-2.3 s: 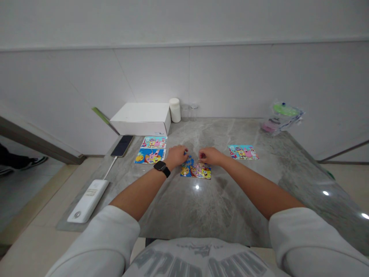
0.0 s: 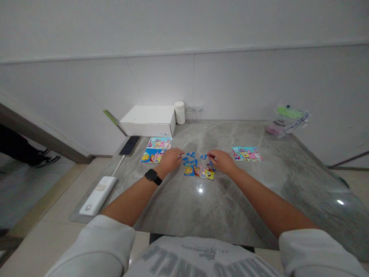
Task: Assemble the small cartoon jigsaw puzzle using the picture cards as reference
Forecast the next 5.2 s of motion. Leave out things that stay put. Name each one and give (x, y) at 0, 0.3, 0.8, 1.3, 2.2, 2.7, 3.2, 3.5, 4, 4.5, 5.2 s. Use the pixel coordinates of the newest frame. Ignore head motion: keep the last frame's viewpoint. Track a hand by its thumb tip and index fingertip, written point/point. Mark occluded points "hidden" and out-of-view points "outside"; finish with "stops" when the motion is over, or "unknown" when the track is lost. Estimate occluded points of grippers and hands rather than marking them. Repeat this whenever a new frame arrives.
left hand: (181, 157)/(185, 155) (190, 176)/(190, 168) (189, 176)/(191, 172) (191, 166)/(192, 162) (195, 159)/(196, 159) (195, 146)/(195, 146) (195, 147)/(193, 148) (194, 146)/(193, 147) (194, 147)/(193, 147) (189, 151)/(190, 150) (193, 149)/(193, 150)
right hand: (209, 159)/(207, 158) (208, 178)/(208, 169) (209, 178)/(209, 172) (207, 168)/(207, 167) (207, 155)/(202, 152) (197, 147)/(197, 146) (198, 147)/(196, 148) (198, 147)/(198, 148) stops

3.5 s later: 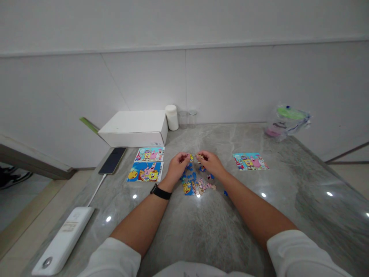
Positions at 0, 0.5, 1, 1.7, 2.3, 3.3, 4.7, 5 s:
left hand: (190, 158)/(190, 159) (191, 159)/(190, 159) (185, 162)/(186, 161) (189, 161)/(190, 161) (187, 162)/(188, 161) (189, 160)/(189, 161) (188, 187)/(187, 181) (189, 198)/(189, 196)
right hand: (196, 158)/(196, 158) (195, 158)/(197, 161) (195, 160)/(196, 161) (196, 158)/(196, 160) (195, 160)/(195, 162) (196, 161)/(196, 160) (192, 192)/(190, 182) (197, 189)/(197, 184)

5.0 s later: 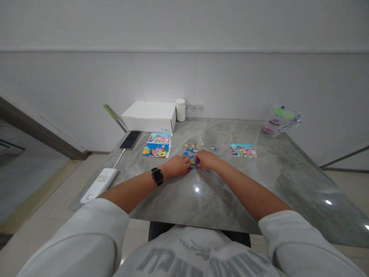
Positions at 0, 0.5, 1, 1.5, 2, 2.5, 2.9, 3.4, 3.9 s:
left hand: (190, 170)/(190, 170) (189, 166)/(189, 168) (189, 165)/(188, 163) (189, 159)/(188, 160) (191, 155)/(192, 151) (191, 153)/(192, 155) (194, 154)/(194, 150) (194, 150)/(194, 151) (193, 150)/(193, 151)
right hand: (197, 167)/(197, 163) (194, 167)/(191, 163) (193, 163)/(192, 163) (200, 156)/(198, 156) (198, 154)/(196, 154) (199, 158)/(197, 159) (201, 151)/(199, 151) (197, 148)/(197, 150) (198, 145)/(197, 148)

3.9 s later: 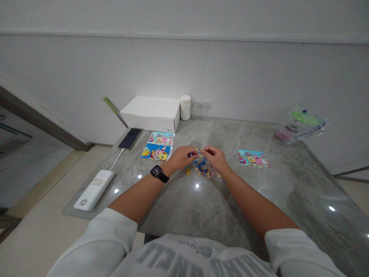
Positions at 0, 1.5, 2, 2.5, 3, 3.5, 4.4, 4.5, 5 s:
small blue cartoon jigsaw puzzle pieces: (202, 167) (193, 158) (194, 157) (194, 163) (196, 165) (200, 165) (205, 165) stops
left hand: (197, 156)/(196, 156) (183, 173)/(181, 172) (184, 172)/(185, 171) (187, 157)/(186, 156) (184, 158)/(184, 156) (187, 157)/(186, 158) (199, 165)/(200, 165) (201, 165)/(201, 165) (197, 161)/(197, 162)
right hand: (202, 151)/(201, 153) (192, 173)/(191, 170) (192, 170)/(192, 170) (194, 156)/(193, 153) (189, 158)/(186, 155) (194, 155)/(192, 153) (210, 163)/(207, 161) stops

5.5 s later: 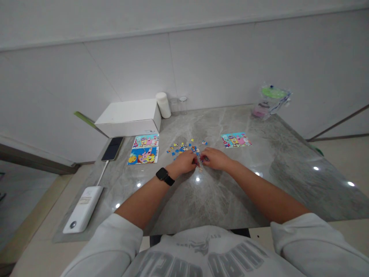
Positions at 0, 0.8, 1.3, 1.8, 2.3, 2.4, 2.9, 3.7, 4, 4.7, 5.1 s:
left hand: (195, 164)/(196, 164) (195, 164)/(196, 163) (196, 166)/(195, 166) (183, 150)/(183, 148) (187, 147)/(186, 145) (190, 146)/(188, 148) (173, 148)/(173, 146) (172, 152)/(174, 150) (179, 148)/(177, 142) (183, 151)/(182, 148) (179, 150)/(179, 150)
right hand: (203, 163)/(201, 161) (201, 166)/(201, 163) (200, 165)/(200, 165) (207, 142)/(208, 140) (194, 146)/(193, 145) (192, 146)/(191, 145) (214, 157)/(212, 155) (214, 160)/(210, 162) (217, 167)/(215, 161) (194, 147)/(192, 145) (186, 145)/(186, 146)

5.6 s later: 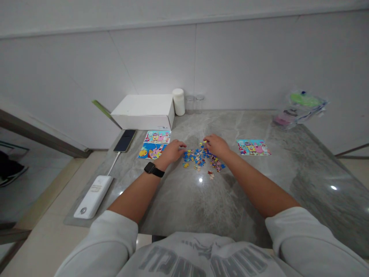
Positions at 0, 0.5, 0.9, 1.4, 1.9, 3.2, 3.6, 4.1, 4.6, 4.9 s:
small blue cartoon jigsaw puzzle pieces: (201, 158) (202, 159) (202, 158) (201, 157) (202, 158) (200, 151) (194, 139) (194, 141) (194, 138) (193, 136)
left hand: (184, 151)/(186, 148) (182, 161)/(184, 155) (191, 165)/(192, 165) (200, 180)/(200, 176) (203, 176)/(203, 174) (200, 171)/(202, 169) (195, 152)/(196, 151) (184, 151)/(186, 151) (190, 150)/(187, 141) (189, 143)/(187, 138)
right hand: (206, 144)/(204, 142) (215, 151)/(212, 149) (215, 167)/(213, 162) (209, 172)/(207, 172) (208, 178)/(206, 176) (205, 166)/(201, 162) (199, 147)/(194, 146) (208, 146)/(204, 144) (204, 147)/(203, 144) (198, 144)/(198, 141)

